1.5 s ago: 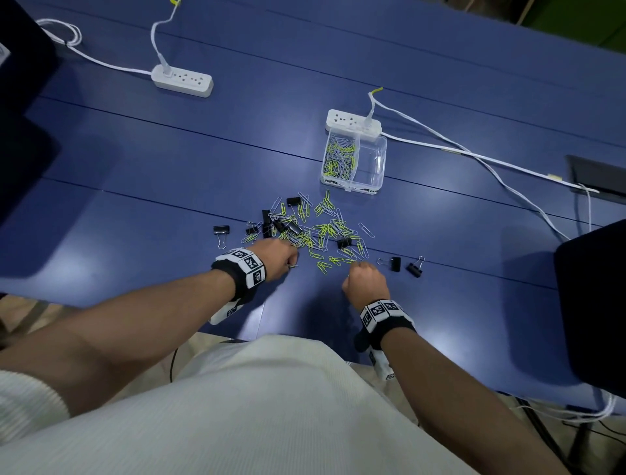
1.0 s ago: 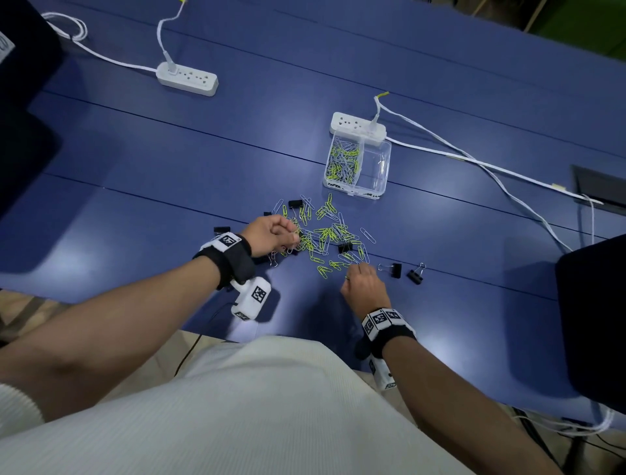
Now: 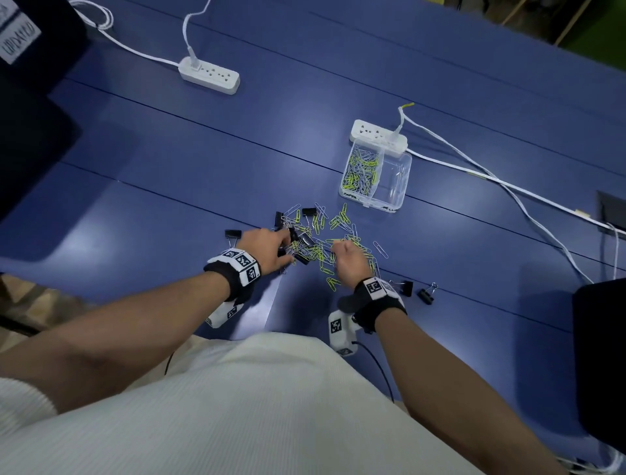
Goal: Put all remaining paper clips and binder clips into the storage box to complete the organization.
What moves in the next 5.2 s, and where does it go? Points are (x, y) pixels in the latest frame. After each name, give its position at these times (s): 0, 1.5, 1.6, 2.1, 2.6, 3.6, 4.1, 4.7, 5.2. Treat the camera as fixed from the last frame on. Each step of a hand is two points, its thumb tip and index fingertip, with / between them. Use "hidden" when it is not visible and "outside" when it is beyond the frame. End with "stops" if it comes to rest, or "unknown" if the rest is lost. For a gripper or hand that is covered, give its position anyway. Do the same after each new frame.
black binder clip: (301, 259) (301, 259) (301, 259) (301, 259) (313, 262) (338, 271) (346, 268) (323, 298) (320, 301)
left hand: (295, 254)/(285, 242) (300, 262)/(294, 257) (301, 262)/(295, 254) (297, 247)/(288, 251) (288, 227)/(282, 241) (302, 259)/(303, 240) (329, 269)/(339, 248) (315, 257)/(319, 231) (309, 271)/(313, 232)
right hand: (336, 242)/(335, 259) (400, 243)/(398, 256) (401, 244)/(399, 256) (383, 249)/(371, 243) (307, 261)/(321, 260) (333, 274)/(347, 269) (349, 270)/(341, 285) (320, 308)/(335, 302) (338, 287)/(351, 258)

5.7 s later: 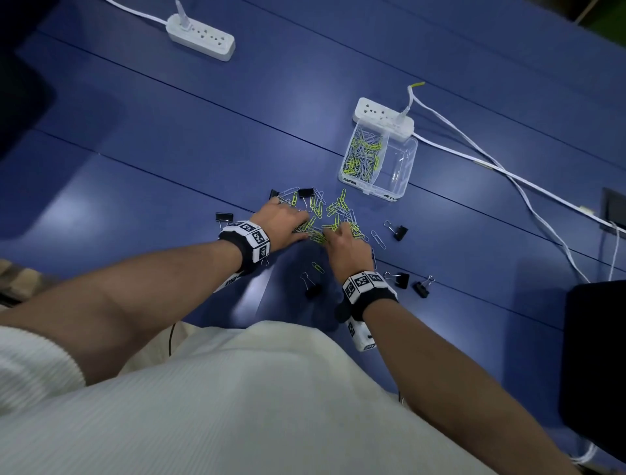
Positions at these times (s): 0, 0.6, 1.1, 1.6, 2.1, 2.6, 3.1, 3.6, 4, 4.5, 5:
black binder clip: (350, 243) (350, 243) (350, 243) (350, 243) (350, 243) (350, 243) (350, 243) (350, 243) (346, 237) (342, 246) (399, 253)
bunch of yellow and silver paper clips: (326, 224) (335, 225) (359, 239) (363, 237) (383, 195) (379, 166) (370, 159) (362, 158) stops
left hand: (308, 234)/(303, 218) (319, 214)/(315, 215) (323, 210)/(324, 214) (315, 187)/(312, 201) (318, 149)/(314, 161) (343, 139)/(344, 150) (380, 122)/(374, 136) (369, 113)/(373, 142) (297, 220)/(302, 204) (269, 229)/(289, 223) (250, 211)/(259, 208)
right hand: (328, 243)/(329, 236) (355, 239)/(355, 247) (367, 232)/(357, 236) (360, 216)/(363, 232) (387, 184)/(373, 181) (405, 136)/(379, 153) (408, 153)/(393, 147) (378, 182)/(375, 175) (343, 244)/(342, 225) (351, 247)/(343, 243) (405, 258)/(404, 250)

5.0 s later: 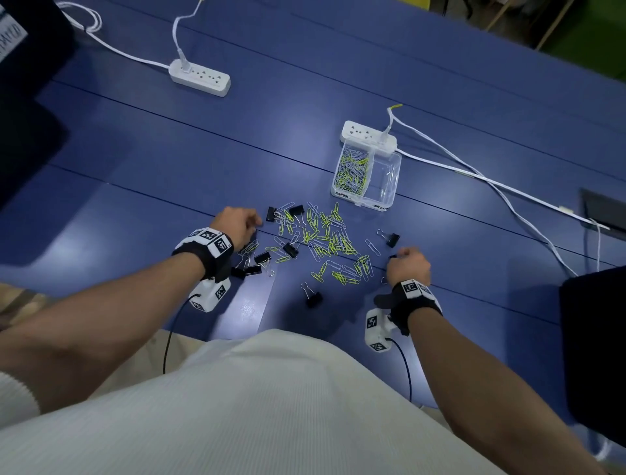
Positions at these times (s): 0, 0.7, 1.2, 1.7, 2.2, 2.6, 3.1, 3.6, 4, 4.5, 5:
black binder clip: (291, 251) (303, 251) (258, 221) stops
black binder clip: (262, 258) (262, 258) (262, 258) (262, 258) (268, 259) (272, 260) (274, 264) (276, 269) (278, 272) (289, 272) (289, 272)
left hand: (250, 227)/(259, 224) (301, 252)/(297, 245) (254, 220)/(252, 215) (241, 249)/(238, 251) (281, 245)/(292, 244) (277, 271)/(273, 245) (278, 261)/(275, 258) (289, 264)/(283, 259) (285, 265)/(273, 246) (264, 267)/(263, 257) (281, 257)/(279, 253)
right hand: (399, 262)/(397, 255) (328, 265)/(335, 240) (326, 267)/(320, 258) (328, 266)/(322, 253) (337, 269)/(337, 257) (341, 265)/(339, 257) (348, 261)/(339, 260) (354, 247)/(354, 263) (351, 261)/(353, 269) (331, 251)/(332, 260) (341, 273)/(333, 266)

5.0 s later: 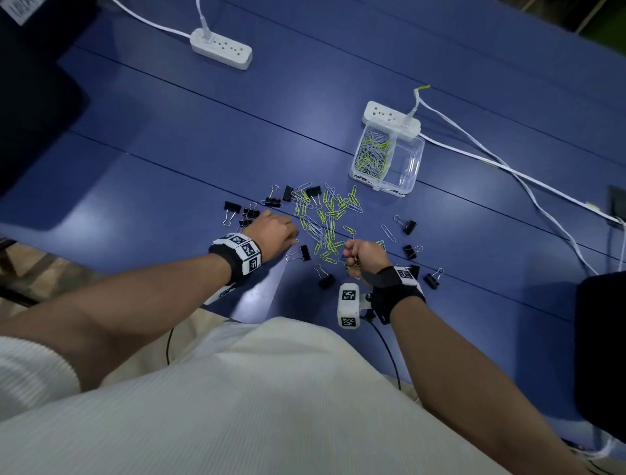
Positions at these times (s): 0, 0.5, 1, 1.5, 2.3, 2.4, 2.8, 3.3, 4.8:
heap of yellow and silver paper clips: (326, 218) (326, 218) (326, 218) (342, 223) (344, 206) (344, 207) (344, 207) (334, 212) (334, 212)
left hand: (297, 237)/(294, 233) (304, 224)/(310, 219) (324, 233)/(320, 210) (331, 247)/(339, 201) (333, 217)/(328, 214) (331, 214)/(326, 211) (328, 195)/(319, 202) (356, 159)/(349, 165) (323, 172)/(331, 176)
right hand: (356, 257)/(349, 248) (371, 230)/(368, 249) (350, 289)/(374, 254) (352, 253)/(365, 244) (350, 231)/(356, 232) (351, 231)/(356, 231) (359, 223)/(361, 225) (387, 190)/(387, 186) (413, 129)/(401, 132)

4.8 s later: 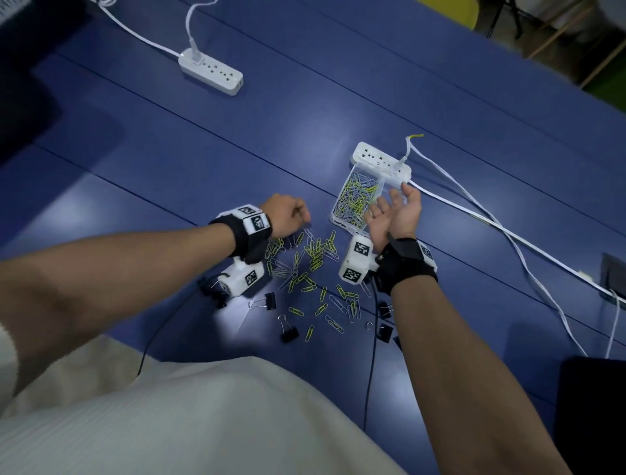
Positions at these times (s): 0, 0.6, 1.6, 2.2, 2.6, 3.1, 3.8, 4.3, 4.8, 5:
black binder clip: (288, 230) (288, 230) (300, 248) (310, 215) (297, 220) stops
heap of yellow and silver paper clips: (311, 266) (311, 266) (311, 266) (297, 276) (300, 272) (314, 284) (318, 296) (331, 302) (335, 305) (317, 295)
left hand: (298, 218)/(307, 222) (265, 242)/(274, 226) (248, 225)/(240, 208) (272, 275)/(296, 254) (299, 270)/(298, 254) (299, 269)/(307, 243) (286, 285)/(297, 261) (311, 298)/(336, 277) (332, 303)/(354, 295) (300, 278)/(322, 278)
right hand: (397, 185)/(385, 186) (317, 277)/(314, 251) (297, 255)/(301, 247) (308, 224)/(309, 207) (317, 239)/(311, 225) (340, 305)/(336, 267) (347, 331)/(363, 293) (357, 336)/(366, 301) (362, 354)/(363, 341) (335, 347)/(332, 342)

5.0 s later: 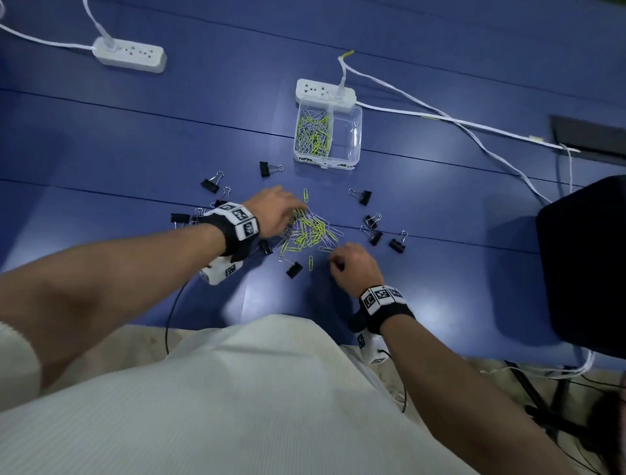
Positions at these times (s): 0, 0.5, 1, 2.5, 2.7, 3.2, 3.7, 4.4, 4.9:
heap of yellow and silver paper clips: (310, 231) (310, 231) (300, 229) (306, 216) stops
left hand: (285, 214)/(305, 209) (265, 249)/(268, 240) (295, 253)/(294, 204) (307, 124)/(304, 120) (305, 108)/(302, 106) (319, 110)/(318, 111) (293, 155)/(293, 156) (300, 251)/(306, 245) (300, 253)/(301, 253)
right hand: (337, 266)/(333, 264) (316, 259)/(305, 266) (309, 248)/(314, 212) (335, 140)/(330, 139) (328, 138)/(317, 138) (330, 147)/(320, 132) (339, 182)/(329, 167) (330, 256)/(321, 232) (335, 239)/(330, 227)

